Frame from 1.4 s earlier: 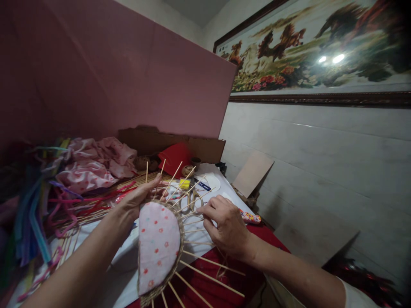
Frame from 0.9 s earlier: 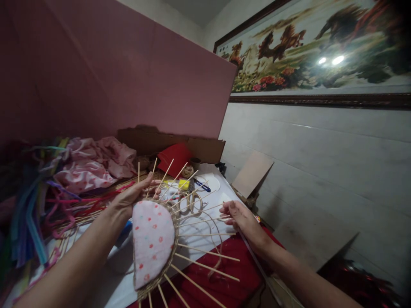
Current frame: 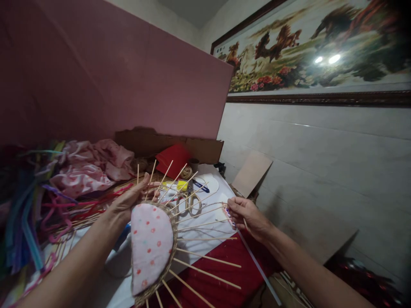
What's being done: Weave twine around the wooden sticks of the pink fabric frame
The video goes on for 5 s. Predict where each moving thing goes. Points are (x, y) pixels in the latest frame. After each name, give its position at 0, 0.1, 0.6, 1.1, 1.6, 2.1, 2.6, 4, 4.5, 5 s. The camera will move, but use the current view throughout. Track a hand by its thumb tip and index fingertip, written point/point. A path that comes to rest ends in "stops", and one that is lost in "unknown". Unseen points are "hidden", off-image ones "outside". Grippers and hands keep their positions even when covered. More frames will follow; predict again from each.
floral hot glue gun: (231, 216) (231, 216) (231, 216) (231, 216) (231, 216) (231, 216) (231, 216) (245, 198) (230, 222) (215, 232)
strand of jute twine: (218, 208) (218, 208) (214, 225) (208, 238) (207, 238) (216, 227) (192, 233) stops
right hand: (227, 200)/(232, 211) (226, 201)/(230, 211) (222, 228)/(227, 237) (215, 249)/(214, 256) (216, 251)/(211, 258) (227, 223)/(227, 232) (242, 212)/(235, 207) (246, 205)/(241, 200) (233, 234)/(228, 237) (221, 240)/(214, 243)

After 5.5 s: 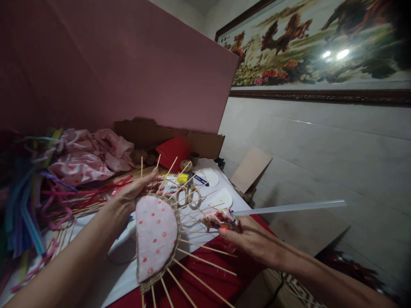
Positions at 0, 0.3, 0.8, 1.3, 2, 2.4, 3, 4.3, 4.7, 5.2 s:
floral hot glue gun: (219, 219) (219, 219) (218, 219) (221, 220) (228, 214) (247, 188) (232, 201) stops
strand of jute twine: (193, 223) (193, 223) (193, 223) (193, 223) (193, 223) (193, 223) (193, 223) (209, 219) (206, 218) (203, 221)
right hand: (222, 231)/(217, 237) (221, 230)/(218, 239) (222, 230)/(218, 238) (222, 229)/(218, 238) (228, 226)/(227, 236) (244, 200)/(238, 194) (235, 206)/(229, 200) (215, 215)/(215, 221) (215, 219)/(209, 222) (208, 222)/(209, 223)

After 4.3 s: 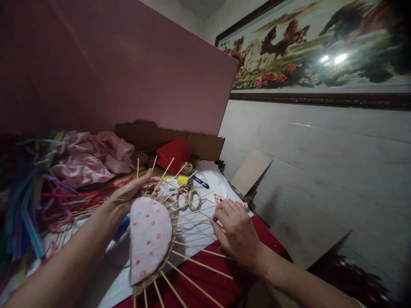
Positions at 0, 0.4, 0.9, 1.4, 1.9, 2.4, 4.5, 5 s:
strand of jute twine: (208, 222) (206, 221) (202, 224) (201, 225) (200, 228) (199, 229) (201, 226) (202, 227)
right hand: (215, 218)/(214, 223) (215, 222)/(208, 224) (208, 225)/(208, 226) (206, 225)/(205, 230) (207, 230)/(205, 236) (205, 233)/(204, 239) (209, 233)/(203, 235) (208, 232)/(205, 238)

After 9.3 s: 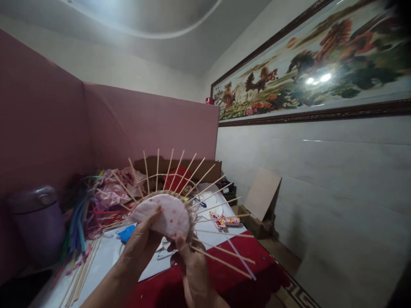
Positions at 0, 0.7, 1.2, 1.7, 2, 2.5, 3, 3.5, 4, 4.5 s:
pink dotted fabric frame with wooden sticks: (164, 214) (141, 223) (135, 227) (135, 226) (134, 227) (139, 230) (136, 229) (136, 229) (132, 225) (135, 228)
strand of jute twine: (162, 242) (190, 228) (178, 240) (173, 235) (196, 211) (199, 193) (191, 232) (185, 239) (196, 242) (179, 236)
left hand: (164, 210)/(164, 205) (140, 212)/(140, 206) (134, 217)/(132, 212) (135, 217)/(134, 211) (134, 217)/(133, 212) (141, 219)/(141, 213) (137, 217)/(137, 213) (135, 217)/(135, 212) (132, 214)/(130, 210) (135, 217)/(134, 212)
right hand: (176, 239)/(175, 235) (191, 220)/(193, 221) (184, 233)/(182, 235) (172, 239)/(168, 229) (196, 202)/(201, 209) (202, 183)/(204, 188) (190, 228)/(193, 232) (192, 238)/(185, 238) (205, 267)/(205, 274) (176, 235)/(175, 215)

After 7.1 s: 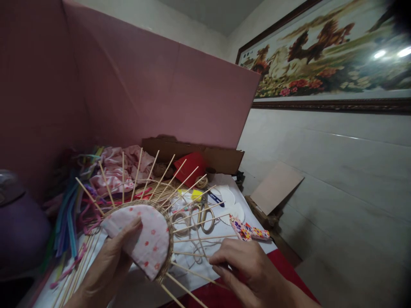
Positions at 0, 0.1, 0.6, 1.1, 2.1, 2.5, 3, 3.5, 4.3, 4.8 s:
pink dotted fabric frame with wooden sticks: (142, 235) (142, 235) (141, 235) (134, 232) (138, 234) (143, 237) (148, 239) (148, 242) stops
floral hot glue gun: (246, 230) (246, 230) (246, 230) (246, 230) (246, 223) (259, 211) (237, 240) (222, 234) stops
strand of jute twine: (202, 252) (202, 253) (211, 242) (199, 256) stops
left hand: (145, 221)/(143, 213) (145, 220)/(143, 213) (146, 220)/(144, 211) (138, 219)/(135, 209) (142, 222)/(141, 212) (148, 223)/(145, 216) (154, 227)/(151, 221) (154, 229)/(149, 221) stops
right hand: (220, 267)/(211, 273) (220, 265)/(211, 271) (237, 229)/(232, 227) (257, 219)/(255, 225) (255, 234)/(248, 224) (261, 224)/(255, 211) (237, 261)/(236, 260) (222, 247)/(238, 282) (218, 246)/(231, 278) (219, 244)/(233, 283)

